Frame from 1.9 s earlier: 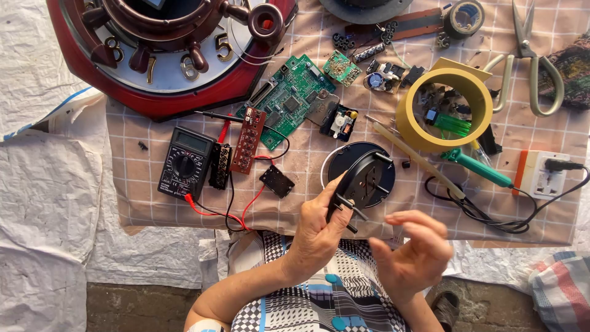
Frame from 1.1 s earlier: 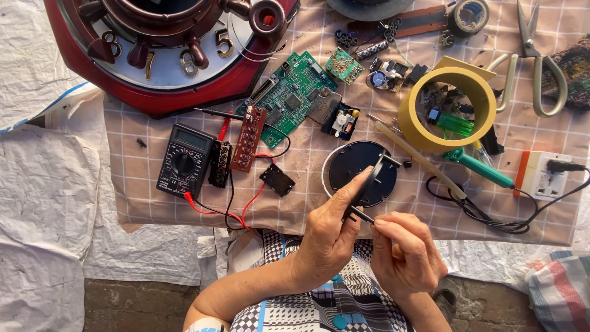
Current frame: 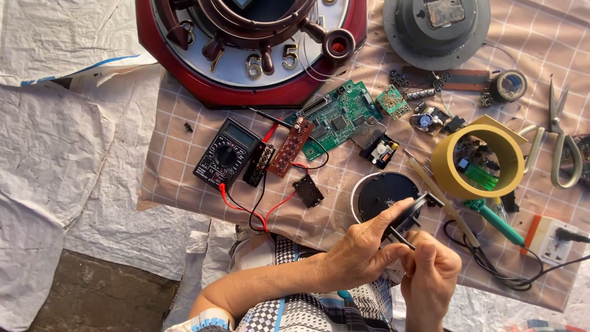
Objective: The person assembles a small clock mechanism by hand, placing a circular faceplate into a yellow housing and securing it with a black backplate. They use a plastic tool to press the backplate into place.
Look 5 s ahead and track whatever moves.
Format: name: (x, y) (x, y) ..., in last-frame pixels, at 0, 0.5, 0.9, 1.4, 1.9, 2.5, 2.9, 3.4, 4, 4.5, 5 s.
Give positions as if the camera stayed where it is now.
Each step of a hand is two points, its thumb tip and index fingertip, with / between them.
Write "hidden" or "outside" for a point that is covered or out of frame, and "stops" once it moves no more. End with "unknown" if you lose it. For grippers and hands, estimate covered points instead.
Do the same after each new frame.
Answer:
black round backplate with posts: (402, 219) (390, 255) (375, 278) (377, 283) (380, 291) (390, 285) (385, 281) (380, 272) (375, 276) (370, 269) (379, 280)
left hand: (407, 251)/(406, 199) (387, 239)/(395, 233) (384, 253)/(392, 252) (387, 254)/(392, 257) (392, 262)/(397, 262) (401, 260)/(404, 257) (392, 264)/(400, 261) (389, 264)/(399, 258) (390, 262)/(398, 260) (382, 252)/(391, 249) (391, 263)/(401, 260)
right hand: (428, 245)/(412, 270) (388, 246)/(399, 241) (394, 261)/(398, 255) (396, 270)/(397, 261) (391, 258)/(404, 260) (403, 264)/(413, 263) (400, 269)/(410, 269) (394, 263)/(404, 266) (394, 264)/(398, 259) (393, 256)/(395, 252) (392, 261)/(403, 262)

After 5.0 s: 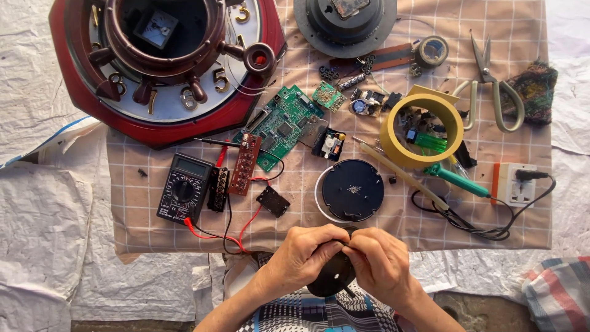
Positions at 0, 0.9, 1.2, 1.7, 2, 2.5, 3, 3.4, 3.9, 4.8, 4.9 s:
black round backplate with posts: (332, 267) (349, 261) (358, 274) (361, 262) (361, 251) (364, 233) (360, 222) (352, 217) (366, 219) (338, 196) (336, 193)
left hand: (338, 248)/(347, 243) (330, 248)/(337, 247) (349, 259)/(351, 257) (354, 254)/(364, 237) (362, 243)/(374, 227) (365, 239)/(373, 226) (363, 231)/(371, 218) (356, 231)/(362, 217) (360, 243)/(364, 233) (352, 229)/(357, 214) (354, 227)/(356, 213)
right hand: (342, 246)/(351, 244) (369, 261)/(378, 247) (356, 258)/(363, 254) (371, 246)/(378, 241) (379, 237)/(379, 234) (381, 231)/(371, 236) (384, 228)/(369, 230) (371, 228)/(375, 223) (376, 233)/(373, 229) (367, 219)/(372, 236) (365, 220)/(369, 234)

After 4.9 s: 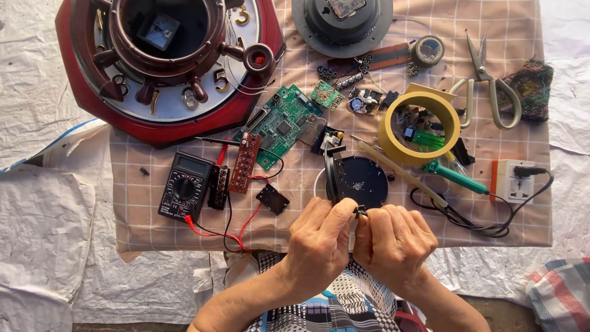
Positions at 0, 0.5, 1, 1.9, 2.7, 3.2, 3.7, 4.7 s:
black round backplate with posts: (336, 184) (327, 175) (363, 188) (351, 203) (348, 198) (357, 207) (351, 203) (351, 188)
left hand: (353, 217)/(356, 203) (344, 196)/(347, 184) (356, 228)/(367, 220) (355, 243)/(361, 232) (354, 233)/(358, 222) (361, 252)/(369, 241) (356, 243)/(367, 232) (353, 233)/(359, 223)
right hand: (364, 211)/(369, 225) (352, 194)/(360, 216) (387, 249)/(388, 263) (355, 262)/(372, 270) (350, 251)/(368, 233) (379, 271)/(378, 250) (376, 241)/(378, 247) (374, 240)/(368, 241)

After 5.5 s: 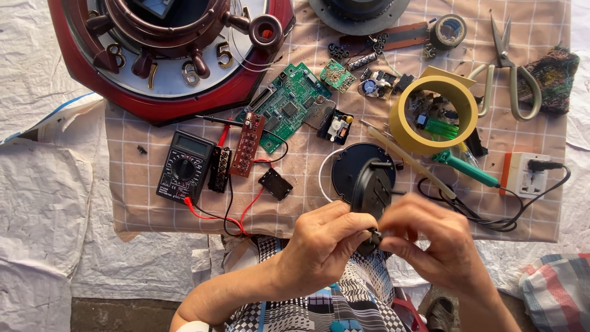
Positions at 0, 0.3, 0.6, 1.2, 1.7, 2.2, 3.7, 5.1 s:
black round backplate with posts: (372, 203) (379, 223) (381, 229) (385, 224) (378, 195) (364, 202) (353, 254) (358, 205)
left hand: (365, 233)/(373, 225) (370, 241)/(379, 238) (372, 245)/(380, 241) (373, 236)/(381, 232) (373, 231)/(376, 218) (387, 266)/(368, 217) (359, 224)/(370, 221) (357, 220)/(364, 203)
right hand: (376, 245)/(380, 234) (377, 255)/(367, 205) (374, 251)/(365, 220) (374, 261)/(396, 218) (374, 243)/(379, 227) (379, 228)/(385, 224) (388, 210)/(394, 206) (383, 210)/(369, 223)

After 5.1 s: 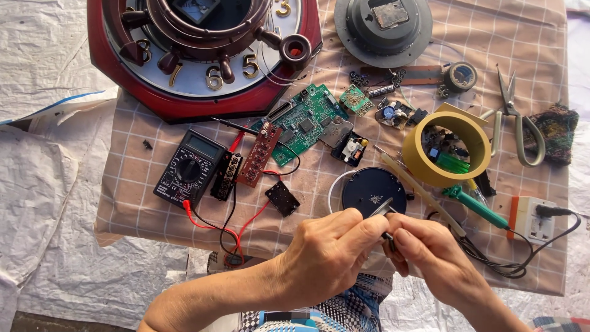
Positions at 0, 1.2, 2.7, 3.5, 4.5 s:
black round backplate with posts: (376, 226) (338, 234) (310, 187) (287, 156) (285, 162)
round clock faceplate with black back: (373, 196) (373, 196) (373, 196) (375, 203) (437, 223)
left hand: (376, 240)/(388, 221) (341, 194)/(354, 196) (282, 159)/(288, 149) (272, 154)/(270, 136) (317, 182)/(322, 168)
right hand: (401, 234)/(382, 249) (410, 145)/(421, 154) (446, 265)/(440, 257) (379, 240)/(376, 234) (442, 267)/(447, 249)

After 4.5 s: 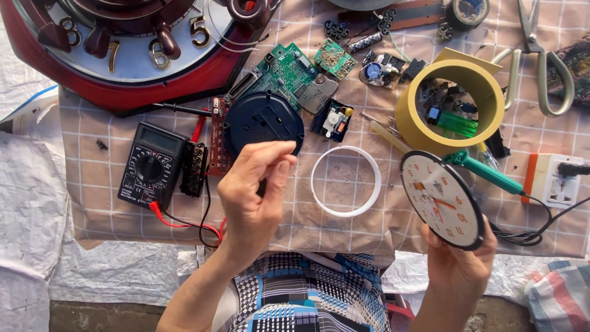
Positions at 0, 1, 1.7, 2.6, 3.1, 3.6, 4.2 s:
round clock faceplate with black back: (442, 199) (458, 211) (462, 161) (432, 137) stops
yellow cylindrical clock housing: (451, 105) (451, 105) (365, 132) (174, 146) (186, 164) (221, 171) (249, 187)
white plastic ring: (346, 182) (346, 182) (346, 182) (328, 182) (399, 136) (393, 121) (393, 121)
clear round clock cover: (346, 183) (346, 183) (346, 183) (346, 183) (346, 183) (335, 196) (411, 214)
left hand: (288, 163)/(292, 146) (391, 146)/(410, 120) (323, 182)/(322, 165) (158, 185)/(172, 143) (177, 201)/(167, 146) (207, 203)/(193, 148) (240, 205)/(229, 157)
right hand: (451, 240)/(458, 219) (466, 243)/(471, 248) (471, 195)/(467, 195) (354, 177)/(367, 159) (435, 136)/(442, 134) (307, 228)/(329, 172) (379, 254)/(422, 180)

